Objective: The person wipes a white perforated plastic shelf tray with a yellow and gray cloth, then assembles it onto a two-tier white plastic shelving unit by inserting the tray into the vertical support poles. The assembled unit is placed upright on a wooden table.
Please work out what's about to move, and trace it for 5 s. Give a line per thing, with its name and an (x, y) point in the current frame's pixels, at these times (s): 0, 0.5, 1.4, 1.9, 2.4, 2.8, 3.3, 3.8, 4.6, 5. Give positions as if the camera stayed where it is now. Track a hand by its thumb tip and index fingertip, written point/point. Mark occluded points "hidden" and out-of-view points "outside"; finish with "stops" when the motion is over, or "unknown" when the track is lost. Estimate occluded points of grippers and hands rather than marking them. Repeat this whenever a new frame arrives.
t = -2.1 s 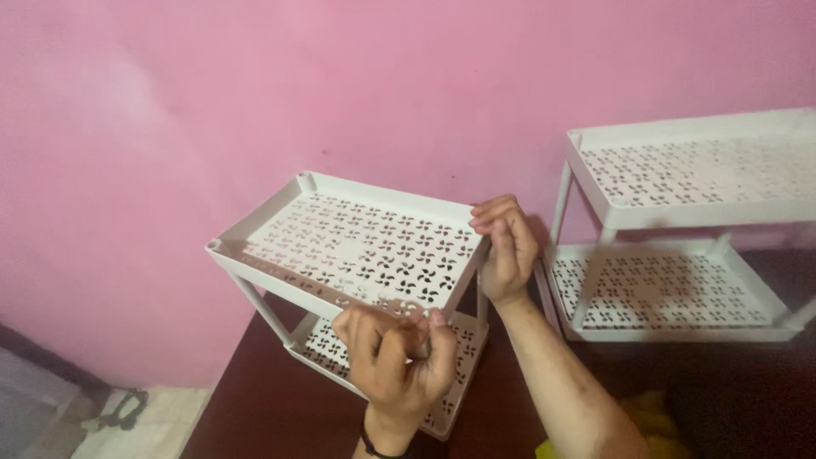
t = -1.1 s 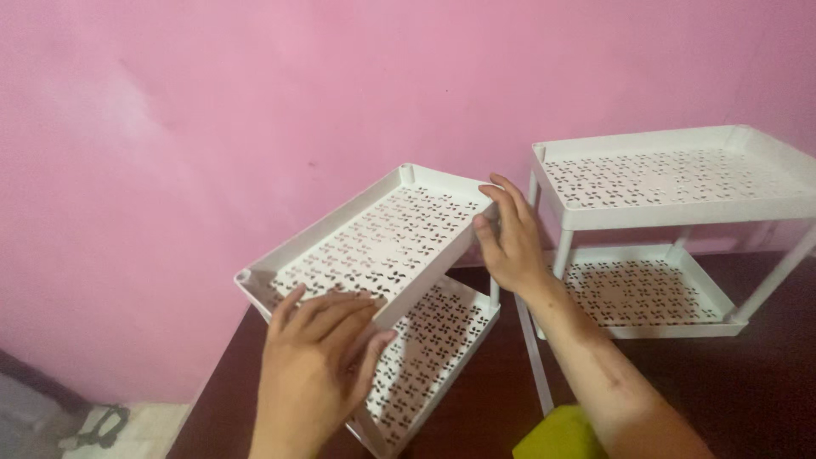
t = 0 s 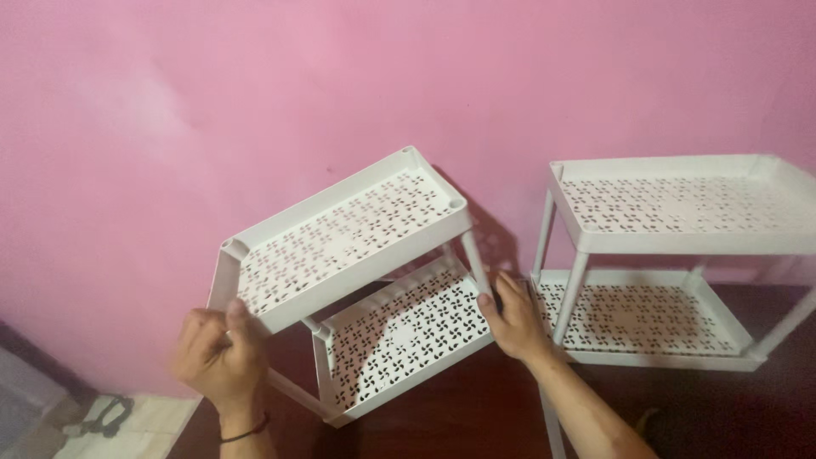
white two-tier plastic shelf unit: (367, 291) (367, 280) (422, 349) (355, 337) (331, 340) (334, 317) (379, 336) (376, 335) (372, 354) (392, 358)
left hand: (237, 300)/(240, 339) (207, 302)/(232, 329) (309, 325)/(255, 251) (248, 301)/(195, 277) (214, 297)/(180, 277) (210, 317)/(165, 307) (257, 334)/(235, 294) (252, 298)/(246, 317) (286, 336)/(254, 331) (313, 330)/(276, 340)
right hand: (479, 293)/(479, 284) (497, 283)/(490, 257) (506, 430)/(503, 418) (408, 380)/(408, 351) (353, 401)/(358, 367) (429, 269)/(432, 238) (457, 307)/(444, 292) (354, 454)/(333, 386) (416, 288)/(431, 258) (453, 276)/(489, 232)

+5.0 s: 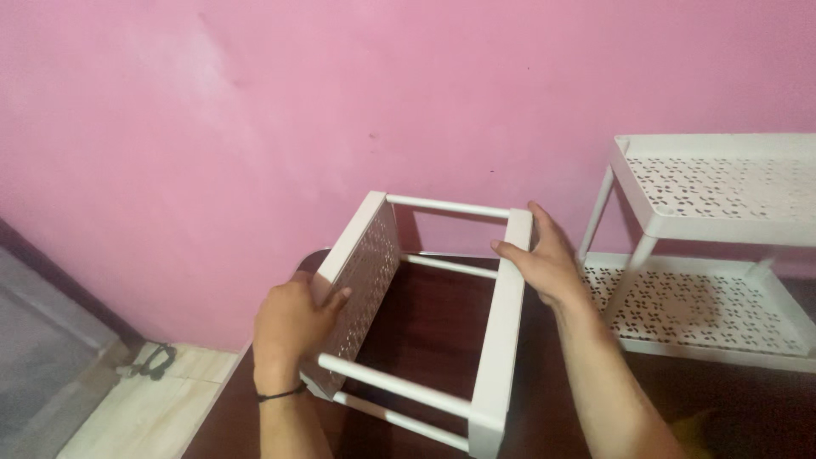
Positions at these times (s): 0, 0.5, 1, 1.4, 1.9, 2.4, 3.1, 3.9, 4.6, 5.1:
white two-tier plastic shelf unit: (427, 319) (426, 269) (403, 274) (430, 267) (409, 248) (436, 243) (440, 230) (461, 238) (458, 224) (432, 248)
left hand: (351, 285)/(315, 291) (312, 240)/(295, 231) (270, 246)/(261, 229) (241, 248)/(268, 227) (287, 248)/(260, 223) (322, 256)/(286, 225) (297, 242)/(310, 260) (401, 250)/(339, 213) (404, 262)/(343, 224) (526, 319)/(512, 295)
right hand: (494, 243)/(534, 201) (491, 264)/(504, 209) (468, 312)/(475, 265) (443, 401)/(446, 355) (491, 276)/(490, 248) (534, 280)/(542, 218) (574, 237)/(564, 227) (555, 268)/(560, 262) (544, 268)/(551, 273) (610, 343)/(594, 311)

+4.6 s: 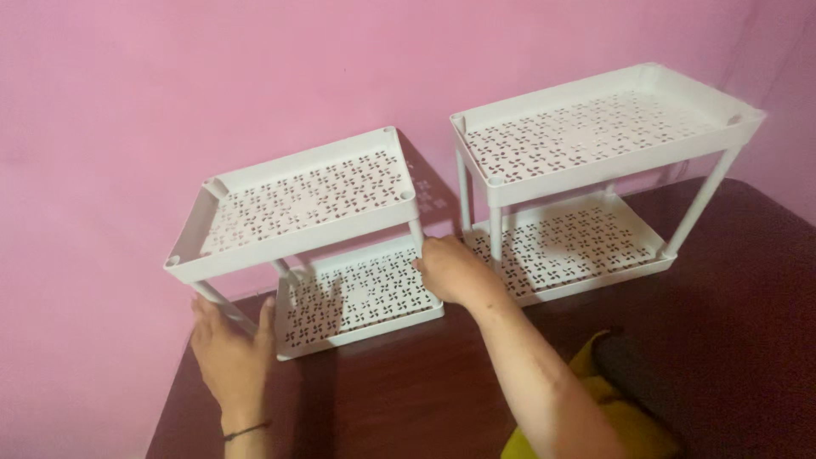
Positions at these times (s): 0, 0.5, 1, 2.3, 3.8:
white two-tier plastic shelf unit: (325, 249) (302, 283) stops
white two-tier plastic shelf unit: (587, 189) (587, 189) (535, 193) (218, 113) (185, 149)
left hand: (275, 306)/(188, 289) (397, 330)/(377, 311) (469, 294)/(432, 244) (122, 275)/(88, 244) (152, 274)/(122, 253)
right hand: (412, 269)/(424, 271) (478, 326)/(465, 297) (609, 218)/(650, 194) (398, 183)/(406, 160) (364, 217)/(373, 192)

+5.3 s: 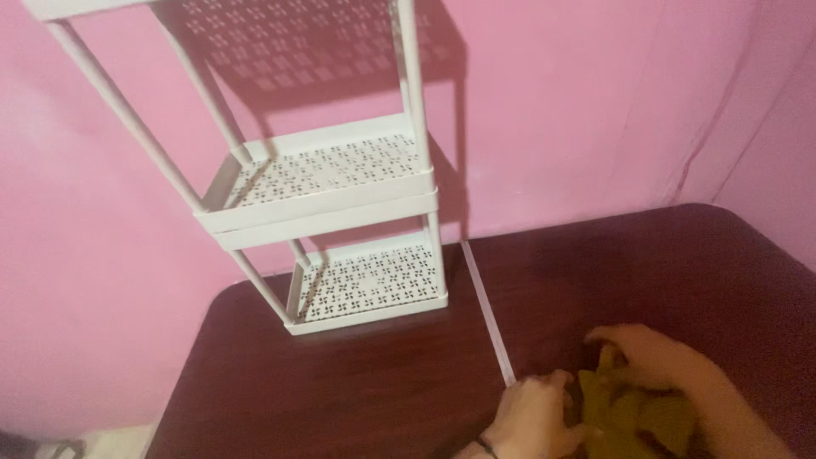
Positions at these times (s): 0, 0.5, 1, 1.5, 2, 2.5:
yellow and gray cloth: (625, 414) (528, 316) (545, 373) (528, 373) (522, 382) (506, 375)
left hand: (589, 431)/(564, 387) (502, 353)/(511, 342) (523, 398)/(518, 377) (438, 410)/(441, 400) (450, 387)/(442, 364) (432, 325)/(420, 314)
right hand: (603, 384)/(590, 342) (596, 344)/(587, 333) (611, 420)/(590, 406) (631, 403)/(626, 402) (565, 364)/(561, 340) (569, 364)/(581, 356)

